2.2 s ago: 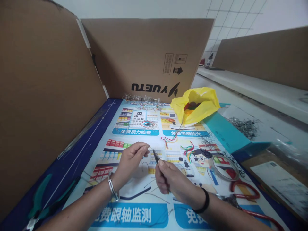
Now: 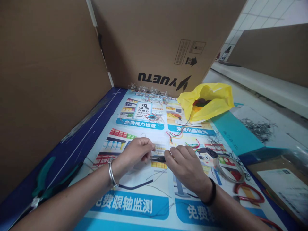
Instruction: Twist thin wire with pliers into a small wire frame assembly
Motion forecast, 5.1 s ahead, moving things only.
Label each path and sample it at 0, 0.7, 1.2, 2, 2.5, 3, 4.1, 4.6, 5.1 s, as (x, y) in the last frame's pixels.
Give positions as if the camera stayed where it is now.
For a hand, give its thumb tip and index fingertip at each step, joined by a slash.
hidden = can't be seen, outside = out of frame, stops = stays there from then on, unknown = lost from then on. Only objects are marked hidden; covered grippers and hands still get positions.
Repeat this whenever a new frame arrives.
yellow-handled needle-nose pliers: (163, 159) (162, 160) (162, 159) (162, 159) (163, 158) (166, 155) (165, 153) (163, 155) (162, 157)
thin bent wire loop: (151, 156) (151, 156) (152, 157) (152, 156) (149, 156) (148, 156) (146, 141) (146, 138) (151, 135)
left hand: (156, 145)/(153, 153) (155, 147)/(152, 154) (156, 148)/(156, 153) (155, 149)/(155, 151) (152, 145)/(154, 146) (154, 146)/(155, 150) (146, 135)/(146, 140) (145, 137)/(145, 140) (150, 136)/(150, 138)
right hand: (168, 157)/(165, 153) (166, 158)/(165, 156) (162, 162)/(168, 162) (161, 164)/(167, 163) (162, 161)/(167, 160) (164, 157)/(169, 161) (163, 153)/(167, 159) (162, 160)/(166, 158) (162, 161)/(165, 158)

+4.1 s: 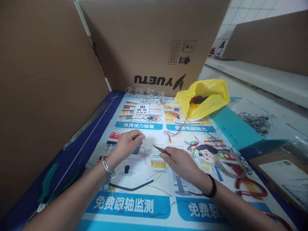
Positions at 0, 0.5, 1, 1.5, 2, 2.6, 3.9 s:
thin bent wire loop: (144, 142) (145, 140) (151, 136) (146, 141) stops
thin bent wire loop: hidden hidden hidden hidden (143, 151) (147, 145) (154, 154)
left hand: (143, 136)/(144, 141) (143, 138)/(144, 141) (149, 137)/(149, 139) (140, 143)/(140, 145) (141, 147)/(142, 149) (146, 144)/(147, 147) (154, 149)/(154, 153)
right hand: (161, 153)/(166, 158) (161, 160)/(166, 157) (161, 161)/(165, 157) (161, 162)/(165, 158) (162, 161)/(165, 159) (163, 157)/(166, 157) (161, 154)/(156, 160)

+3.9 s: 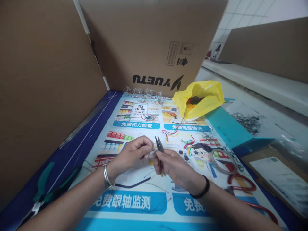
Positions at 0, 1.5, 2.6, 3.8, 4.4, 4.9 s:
yellow-handled needle-nose pliers: (160, 149) (163, 153) (157, 158) stops
thin bent wire loop: (152, 152) (153, 153) (145, 156) stops
left hand: (152, 147)/(152, 151) (152, 147)/(151, 153) (145, 142)/(149, 144) (146, 143)/(150, 145) (146, 142)/(149, 146) (147, 143)/(148, 147)
right hand: (158, 151)/(154, 158) (157, 153)/(159, 157) (157, 158)/(154, 170) (159, 158)/(155, 170) (155, 159)/(156, 169) (155, 161)/(162, 169)

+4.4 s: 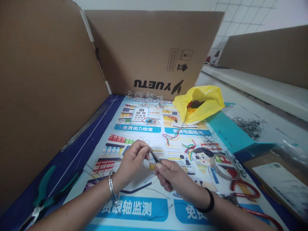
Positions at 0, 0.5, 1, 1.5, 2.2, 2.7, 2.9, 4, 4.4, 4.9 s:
yellow-handled needle-nose pliers: (157, 161) (157, 162) (159, 161) (159, 161) (159, 160) (159, 160) (158, 160) (164, 150) (162, 153) (165, 154)
thin bent wire loop: (146, 161) (147, 161) (146, 160) (146, 160) (146, 160) (146, 160) (146, 160) (154, 154) (154, 156) (147, 159)
left hand: (147, 146)/(150, 150) (148, 147)/(149, 152) (148, 147)/(150, 152) (148, 149)/(149, 151) (147, 144)/(150, 145) (146, 144)/(146, 148) (146, 144)/(147, 148) (150, 153)/(150, 157) (151, 154)/(152, 158) (148, 149)/(146, 153)
right hand: (156, 163)/(157, 174) (156, 166)/(163, 174) (158, 166)/(161, 170) (157, 165)/(163, 173) (158, 163)/(158, 172) (157, 161)/(157, 173) (157, 161)/(157, 172) (159, 156)/(161, 160) (156, 159)/(158, 162) (162, 157)/(165, 158)

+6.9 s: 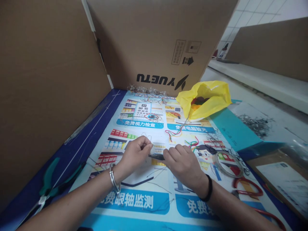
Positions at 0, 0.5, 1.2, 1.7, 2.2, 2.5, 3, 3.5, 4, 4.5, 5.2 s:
yellow-handled needle-nose pliers: (161, 157) (161, 159) (163, 155) (162, 157) (163, 160) (163, 160) (164, 159) (166, 155) (170, 147) (166, 152) (166, 151)
thin bent wire loop: (149, 155) (151, 156) (140, 134) (144, 137) stops
thin bent wire loop: hidden hidden (148, 157) (148, 157) (148, 157) (149, 157) (149, 155) (150, 147) (157, 150) (157, 157) (155, 151)
left hand: (151, 145)/(150, 149) (153, 148)/(154, 152) (137, 132)/(137, 136) (143, 140)/(142, 141) (148, 152)/(145, 153) (148, 155)/(146, 156) (146, 153)/(147, 155) (149, 145)/(151, 145) (151, 144)/(155, 146) (157, 152)/(161, 156) (152, 144)/(152, 150)
right hand: (164, 157)/(166, 156) (158, 164)/(165, 162) (161, 159)/(167, 157) (163, 161)/(167, 159) (163, 165)/(168, 163) (163, 165)/(168, 163) (164, 163)/(169, 161) (164, 156)/(170, 161) (165, 151)/(167, 159) (161, 158)/(160, 164) (160, 154)/(162, 162)

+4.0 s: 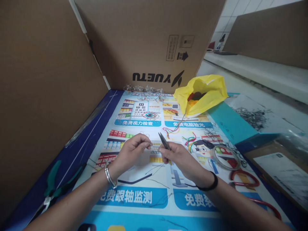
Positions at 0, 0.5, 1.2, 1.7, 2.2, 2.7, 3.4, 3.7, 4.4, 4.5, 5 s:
yellow-handled needle-nose pliers: (166, 144) (161, 149) (162, 148) (156, 154) (157, 154) (158, 153) (157, 154) stops
thin bent wire loop: (154, 148) (153, 155) (152, 149) (147, 142) (148, 145) stops
left hand: (147, 143)/(151, 144) (153, 150)/(156, 153) (148, 142)/(148, 148) (144, 139)/(146, 142) (146, 140)/(147, 146) (148, 142)/(150, 145) (147, 143)/(150, 146) stops
right hand: (160, 148)/(164, 155) (156, 155)/(156, 161) (156, 152)/(158, 159) (155, 154)/(154, 165) (155, 155)/(155, 166) (156, 154)/(156, 165) (155, 155)/(155, 167) stops

